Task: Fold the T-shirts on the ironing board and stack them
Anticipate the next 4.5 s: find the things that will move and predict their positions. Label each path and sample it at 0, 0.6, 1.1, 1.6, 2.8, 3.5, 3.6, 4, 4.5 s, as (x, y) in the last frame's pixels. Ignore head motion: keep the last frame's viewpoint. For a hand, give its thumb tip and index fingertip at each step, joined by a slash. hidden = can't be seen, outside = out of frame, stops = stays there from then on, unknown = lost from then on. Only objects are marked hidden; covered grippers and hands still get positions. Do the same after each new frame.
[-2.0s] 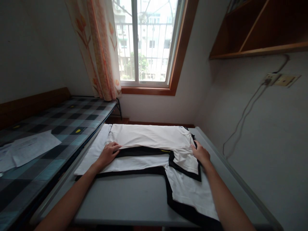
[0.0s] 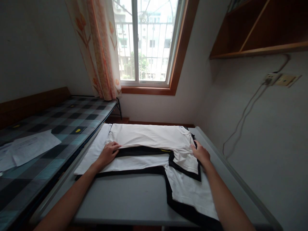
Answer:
black T-shirt with yellow mark: (147, 151) (147, 151) (147, 151) (146, 152) (141, 158) stops
larger white T-shirt: (142, 162) (142, 162) (142, 162) (140, 163) (122, 169) stops
left hand: (119, 150)/(123, 147) (120, 150)/(123, 147) (119, 148)/(121, 148) (117, 149)/(118, 148) (122, 153)/(123, 145) (173, 170)/(181, 169) (174, 172)/(181, 171) (177, 181)/(183, 171) (179, 173)/(184, 172)

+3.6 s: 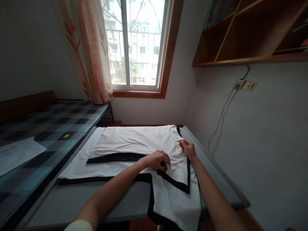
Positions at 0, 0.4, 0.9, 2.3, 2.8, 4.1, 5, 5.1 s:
left hand: (164, 168)/(171, 167) (167, 176)/(172, 166) (169, 168)/(173, 167) (160, 153)/(165, 145) (162, 150)/(164, 146) (159, 151)/(162, 145) stops
right hand: (180, 140)/(178, 142) (182, 142)/(180, 143) (184, 142)/(182, 143) (179, 145)/(178, 145) (175, 149)/(172, 146) (179, 144)/(175, 142) (183, 143)/(180, 144) (183, 143)/(179, 145)

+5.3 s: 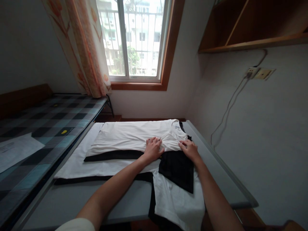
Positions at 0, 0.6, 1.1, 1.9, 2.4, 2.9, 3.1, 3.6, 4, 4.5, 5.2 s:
cream-white T-shirt: (139, 135) (139, 136) (139, 136) (141, 136) (142, 136) (143, 136) (143, 137) (142, 142) (139, 143) (139, 144) (139, 134)
black T-shirt with yellow mark: (132, 154) (132, 154) (132, 154) (132, 154) (132, 154) (134, 160) (135, 160) (136, 175) (133, 178) stops
larger white T-shirt: (113, 167) (113, 167) (113, 167) (113, 167) (113, 167) (129, 167) (130, 167) (128, 182) (126, 184) stops
left hand: (164, 149)/(163, 141) (163, 148)/(162, 139) (163, 148)/(162, 138) (129, 143)/(129, 136) (97, 143)/(91, 144) (100, 143)/(96, 147) (98, 144)/(95, 149) (94, 154)/(89, 160) (90, 166)/(92, 160) (82, 168)/(86, 166) (100, 132)/(99, 134)
right hand: (179, 143)/(179, 142) (172, 139)/(171, 136) (168, 136)/(167, 130) (180, 141)/(180, 138) (188, 140)/(191, 139) (185, 141)/(187, 142) (185, 142)/(188, 142) (190, 151)/(192, 149) (191, 162)/(187, 157) (194, 158)/(191, 157) (183, 132)/(182, 132)

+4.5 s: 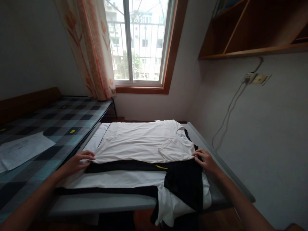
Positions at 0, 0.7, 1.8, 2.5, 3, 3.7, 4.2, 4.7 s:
cream-white T-shirt: (143, 142) (143, 134) (144, 133) (145, 134) (145, 135) (146, 143) stops
black T-shirt with yellow mark: (144, 166) (144, 166) (144, 166) (144, 166) (144, 159) (148, 179) (147, 179) (148, 182)
larger white T-shirt: (131, 179) (131, 179) (131, 179) (131, 179) (130, 182) (130, 208) (129, 208) (85, 162)
left hand: (92, 163)/(95, 161) (108, 131)/(106, 133) (115, 138)/(114, 133) (106, 144)/(102, 137) (106, 150)/(101, 140) (101, 163)/(96, 149) (125, 148)/(125, 140) (123, 148)/(124, 140)
right hand: (195, 157)/(192, 156) (184, 133)/(183, 133) (168, 139)/(169, 136) (187, 139)/(191, 142) (186, 142)/(191, 143) (196, 154)/(200, 153) (181, 155)/(181, 147) (178, 131)/(179, 129)

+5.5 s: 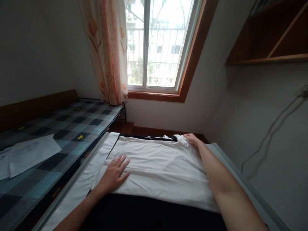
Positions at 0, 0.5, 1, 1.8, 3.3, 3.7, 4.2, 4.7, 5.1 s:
left hand: (128, 173)/(131, 161) (128, 172)/(130, 161) (159, 161)/(158, 154) (179, 147)/(179, 146) (185, 155)/(187, 151) (180, 150)/(181, 149) (176, 150)/(178, 147) (181, 148)/(184, 147) (179, 151)/(184, 148)
right hand: (181, 135)/(182, 137) (194, 141)/(191, 146) (200, 151)/(202, 150) (202, 148)/(203, 146) (191, 150)/(190, 146) (189, 151)/(190, 146) (187, 160)/(185, 160) (187, 153)/(185, 152) (184, 152)/(183, 147)

